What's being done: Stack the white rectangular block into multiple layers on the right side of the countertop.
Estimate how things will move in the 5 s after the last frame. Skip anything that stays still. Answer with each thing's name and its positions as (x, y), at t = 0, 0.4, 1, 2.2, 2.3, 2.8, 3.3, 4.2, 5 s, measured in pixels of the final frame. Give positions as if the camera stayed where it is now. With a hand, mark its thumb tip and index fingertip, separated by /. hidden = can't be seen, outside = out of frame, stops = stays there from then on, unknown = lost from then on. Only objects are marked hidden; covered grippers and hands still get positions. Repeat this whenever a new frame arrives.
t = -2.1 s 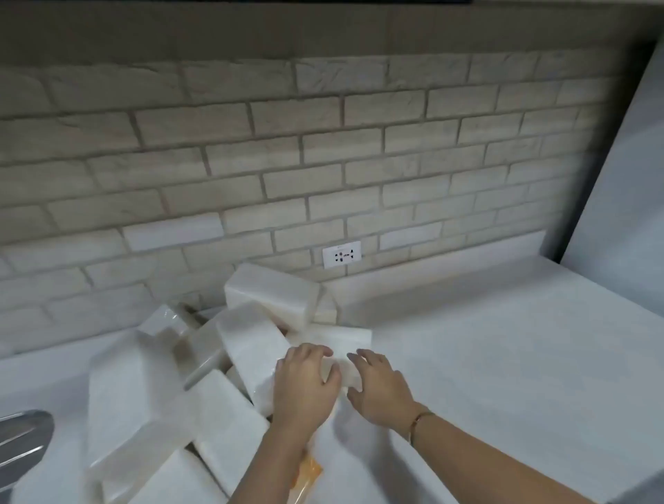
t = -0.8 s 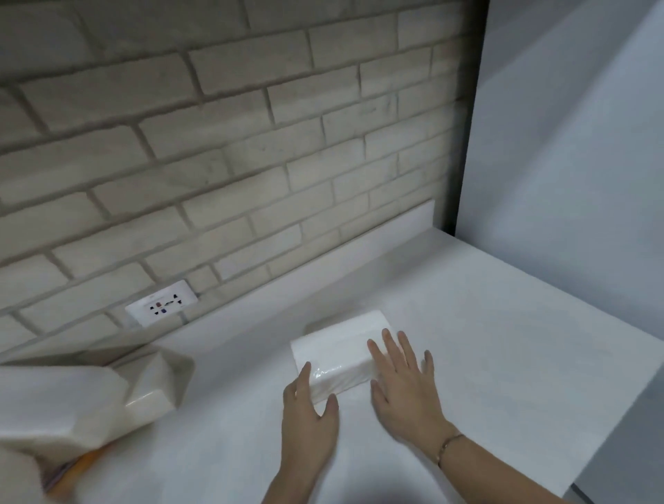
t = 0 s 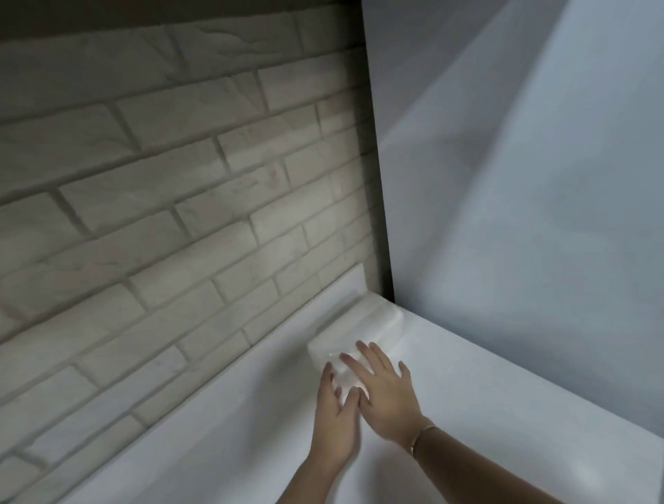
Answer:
white wrapped rectangular block: (355, 335) (361, 297) (365, 293) stops
left hand: (356, 388)/(331, 361) (365, 345)/(350, 322) (361, 348)/(365, 337) outside outside unknown
right hand: (362, 388)/(346, 352) (370, 342)/(357, 308) (372, 345)/(371, 313) outside outside outside unknown

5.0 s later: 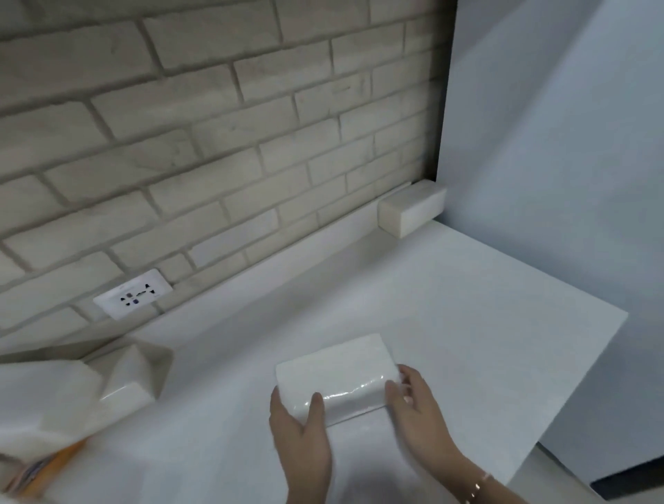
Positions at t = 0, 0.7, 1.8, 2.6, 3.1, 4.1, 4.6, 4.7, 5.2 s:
white wrapped rectangular block: (338, 380) (425, 255) (438, 237) (436, 220) stops
left hand: (321, 396)/(292, 379) (413, 280)/(395, 267) (437, 268)/(416, 241) (426, 257)/(413, 233) (400, 308)/(399, 306) (77, 450)/(80, 427) outside outside outside
right hand: (387, 383)/(391, 367) (449, 258)/(470, 247) (437, 261)/(453, 236) (446, 241)/(461, 228) (434, 290)/(442, 274) (129, 440)/(143, 385) outside outside outside

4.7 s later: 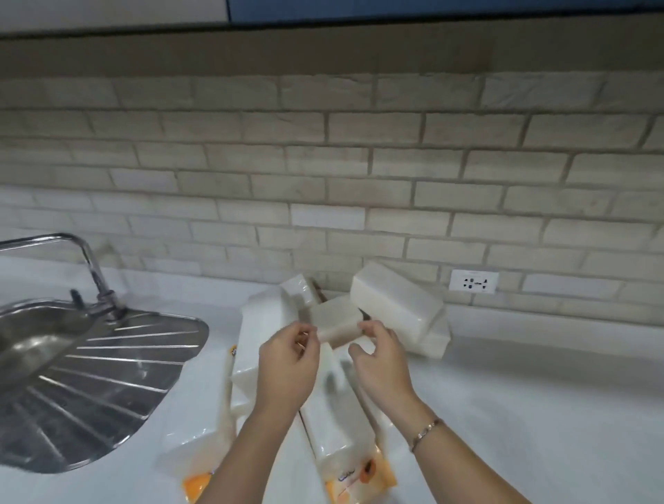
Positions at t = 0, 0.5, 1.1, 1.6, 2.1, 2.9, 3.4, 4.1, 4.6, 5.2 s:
white wrapped rectangular block: (264, 333) (269, 334) (416, 333) (611, 411) outside outside outside outside outside outside
left hand: (310, 335)/(318, 332) (254, 348)/(248, 350) (397, 368)/(401, 338) (597, 402)/(573, 410) outside/(646, 461) outside outside outside outside outside
right hand: (353, 349)/(354, 328) (284, 356)/(279, 363) (422, 332)/(426, 340) (629, 413)/(615, 421) outside outside outside outside outside outside

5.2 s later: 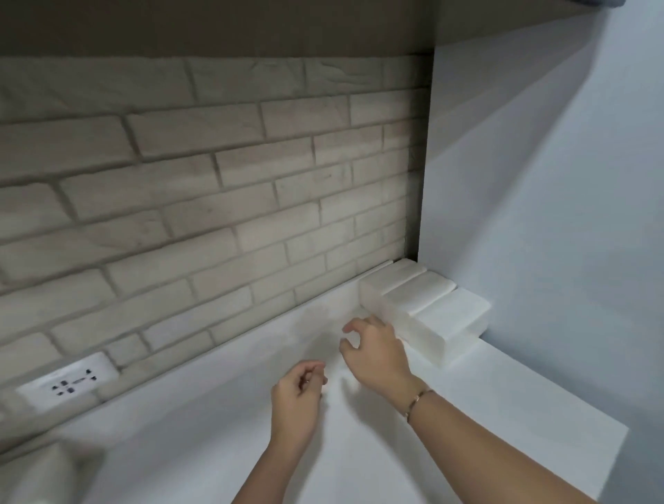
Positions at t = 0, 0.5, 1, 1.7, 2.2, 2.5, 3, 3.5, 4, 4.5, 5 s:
white wrapped rectangular block: hidden hidden hidden hidden hidden hidden outside outside (410, 459) (464, 391) (491, 346)
left hand: (318, 373)/(327, 371) outside unknown
right hand: (344, 340)/(343, 330) outside outside unknown

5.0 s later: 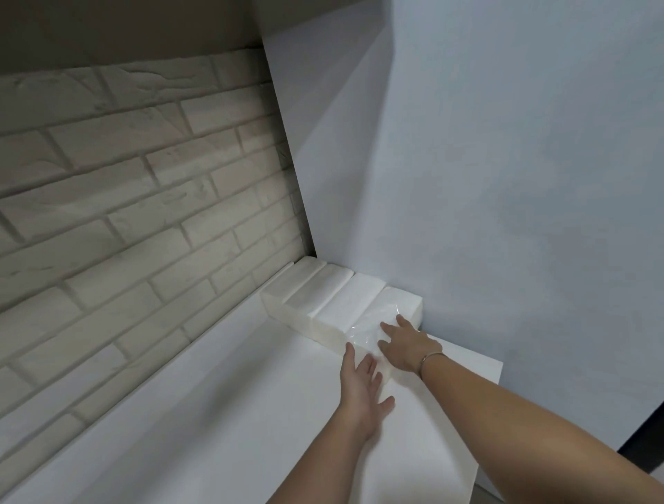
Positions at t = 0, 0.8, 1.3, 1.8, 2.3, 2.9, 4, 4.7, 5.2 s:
white wrapped rectangular block: hidden hidden hidden hidden hidden hidden outside outside (241, 345)
left hand: (353, 343)/(376, 355) (287, 402)/(298, 394) outside unknown
right hand: (381, 339)/(381, 320) (378, 350)/(376, 325) outside outside unknown

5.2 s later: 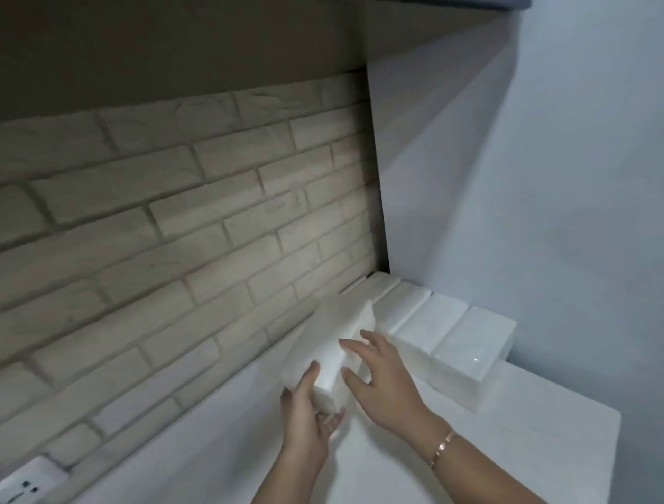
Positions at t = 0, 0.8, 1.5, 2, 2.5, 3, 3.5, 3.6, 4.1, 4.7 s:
white wrapped rectangular block: (330, 351) (359, 279) stops
left hand: (324, 366)/(319, 383) (347, 282)/(346, 291) (343, 311)/(346, 315) (273, 458)/(280, 462) outside unknown
right hand: (343, 370)/(339, 341) (366, 298)/(364, 275) (367, 313)/(365, 293) (310, 429)/(307, 422) outside unknown

